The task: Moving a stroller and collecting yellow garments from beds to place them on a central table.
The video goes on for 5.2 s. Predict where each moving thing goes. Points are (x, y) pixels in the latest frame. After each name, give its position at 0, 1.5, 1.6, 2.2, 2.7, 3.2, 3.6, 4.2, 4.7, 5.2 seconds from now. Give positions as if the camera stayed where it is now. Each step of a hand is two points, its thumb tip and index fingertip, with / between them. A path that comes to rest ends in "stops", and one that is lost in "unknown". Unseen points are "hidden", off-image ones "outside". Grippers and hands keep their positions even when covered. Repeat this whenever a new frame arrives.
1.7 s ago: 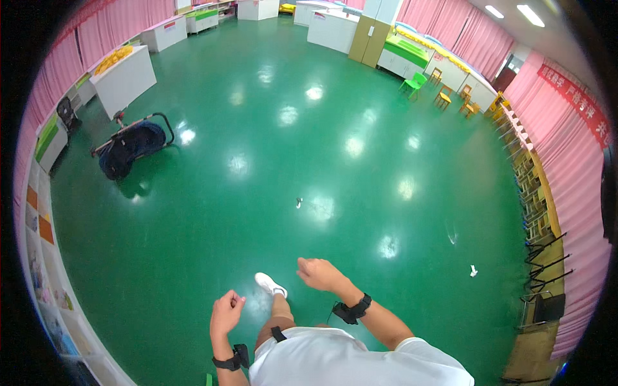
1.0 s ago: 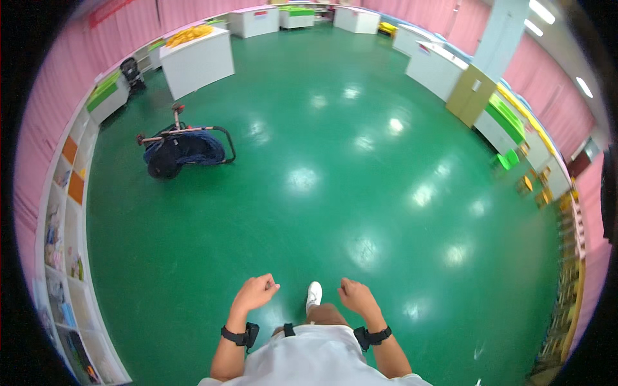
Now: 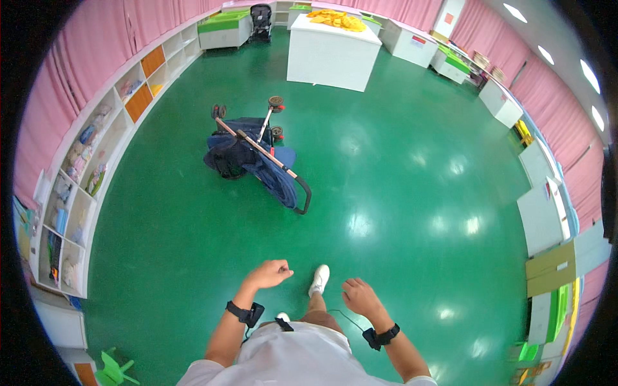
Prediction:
navy blue stroller: (256, 156) (262, 159) (262, 158) (252, 158) (252, 138) (263, 104) (255, 89) (251, 63) (249, 45) (251, 33)
left hand: (292, 271)/(285, 271) (314, 201)/(314, 205) (319, 206)/(317, 209) (302, 215)/(285, 217) (280, 176)/(275, 176) (274, 109)/(271, 107) (259, 92)/(257, 90) (251, 65)/(249, 63) (247, 45)/(246, 44) (240, 35)/(239, 34)
right hand: (344, 290)/(347, 287) (315, 202)/(317, 202) (314, 198)/(315, 199) (295, 173)/(291, 171) (291, 128)/(286, 125) (304, 93)/(302, 88) (290, 86)/(292, 85) (279, 63)/(278, 61) (270, 45)/(270, 44) (270, 33)/(269, 31)

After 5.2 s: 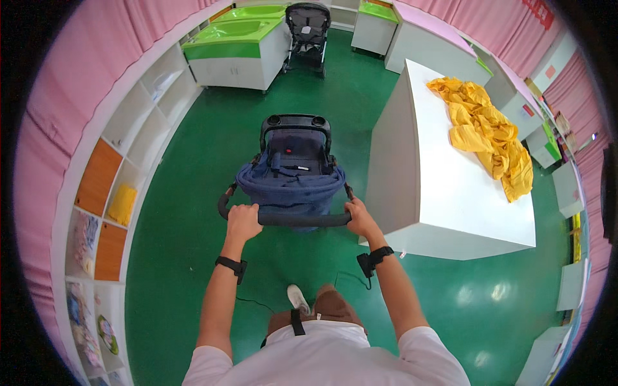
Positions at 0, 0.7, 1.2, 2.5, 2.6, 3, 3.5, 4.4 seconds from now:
navy blue stroller: (292, 174) (301, 74) (305, 46) (313, 36) (317, 32) (328, 40) (328, 40) hidden
left hand: (257, 222)/(254, 213) (269, 98)/(269, 94) (279, 66)/(278, 63) (293, 48)/(292, 41) (304, 44)/(304, 38) (344, 60)/(346, 56) (370, 96)/(370, 94) (397, 234)/(400, 231)
right hand: (350, 217)/(347, 209) (335, 104)/(333, 97) (334, 71)/(333, 67) (346, 82)/(347, 83) (351, 91)/(352, 93) (364, 110)/(365, 111) (378, 139)/(379, 141) (331, 278)/(330, 280)

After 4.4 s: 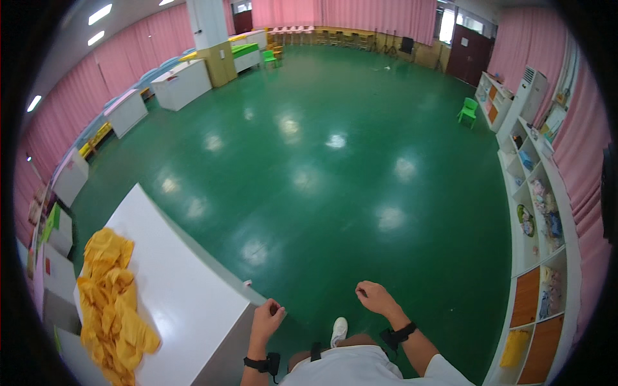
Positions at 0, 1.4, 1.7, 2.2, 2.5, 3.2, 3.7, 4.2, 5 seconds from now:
left hand: (284, 304)/(278, 305) (215, 130)/(214, 133) (192, 126)/(191, 128) (172, 112)/(171, 114) (162, 110)/(161, 112) (148, 103)/(148, 105) (143, 101)/(142, 102) (140, 96)/(139, 98) (138, 92)/(138, 93)
right hand: (360, 289)/(360, 287) (253, 109)/(253, 109) (221, 104)/(221, 104) (194, 97)/(195, 98) (180, 95)/(181, 95) (165, 93)/(166, 93) (156, 90)/(156, 90) (151, 90)/(151, 90) (145, 86)/(146, 87)

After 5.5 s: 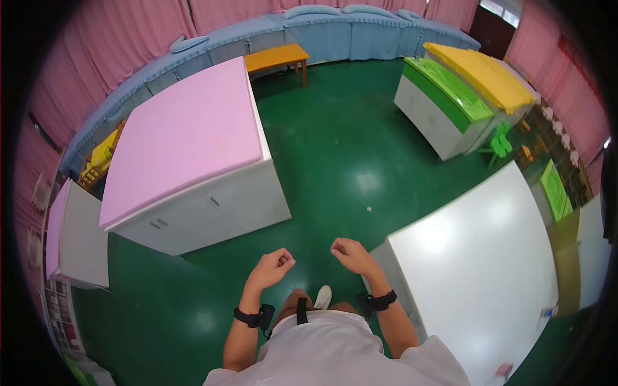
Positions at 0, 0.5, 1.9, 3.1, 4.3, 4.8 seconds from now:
left hand: (291, 259)/(287, 259) (326, 137)/(324, 141) (369, 42)/(367, 43) (412, 34)/(411, 35) (461, 46)/(461, 47) (480, 59)/(484, 60)
right hand: (334, 249)/(335, 248) (358, 137)/(359, 138) (391, 46)/(391, 47) (430, 40)/(430, 41) (469, 55)/(474, 56) (471, 60)/(472, 61)

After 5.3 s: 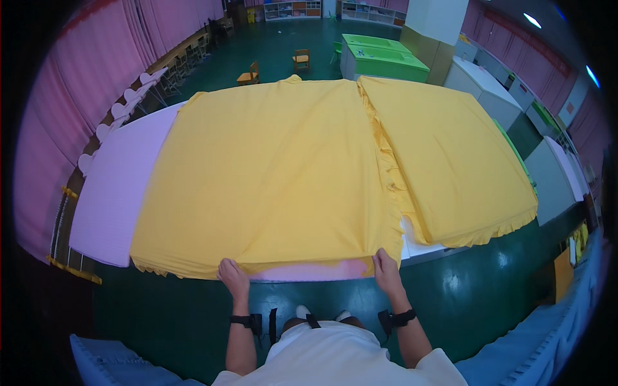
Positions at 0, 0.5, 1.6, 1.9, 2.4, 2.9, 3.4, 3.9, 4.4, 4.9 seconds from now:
yellow ruffled bed sheet: (275, 174) (261, 180) (230, 184) (209, 200) (237, 238) (247, 222) (247, 227) (260, 216) (262, 217) (295, 252)
left hand: (234, 257)/(233, 261) (256, 239)/(247, 255) (187, 277)/(179, 261) (99, 327)/(88, 315) (358, 311)/(372, 291) (199, 289)/(170, 273) (146, 306)/(145, 305) (267, 240)/(257, 218) (261, 241)/(248, 214) (264, 291)/(279, 279)
right hand: (375, 253)/(379, 258) (318, 258)/(323, 263) (320, 297)/(322, 255) (312, 292)/(316, 250) (313, 273)/(313, 247) (312, 285)/(316, 246) stops

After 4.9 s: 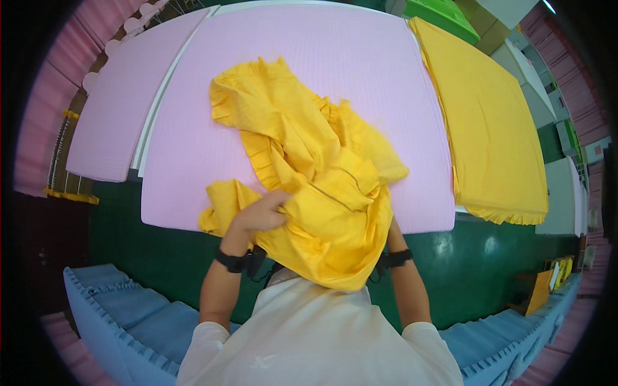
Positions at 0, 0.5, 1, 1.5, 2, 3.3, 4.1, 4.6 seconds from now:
yellow ruffled bed sheet: (314, 174) (320, 160) (300, 154) (375, 215) (480, 301) (546, 278) (568, 233) (572, 204)
left hand: (283, 216)/(302, 203) (287, 161)/(282, 128) (302, 157)/(298, 137) (389, 272)/(409, 252) (460, 337)/(478, 324) (543, 285)/(545, 280) (564, 235)/(566, 219) (571, 209)/(571, 201)
right hand: (360, 200)/(368, 174) (359, 212)/(384, 165) (320, 185)/(340, 149) (390, 262)/(417, 230) (454, 332)/(473, 314) (544, 285)/(545, 285) (567, 237)/(569, 236) (573, 208)/(573, 205)

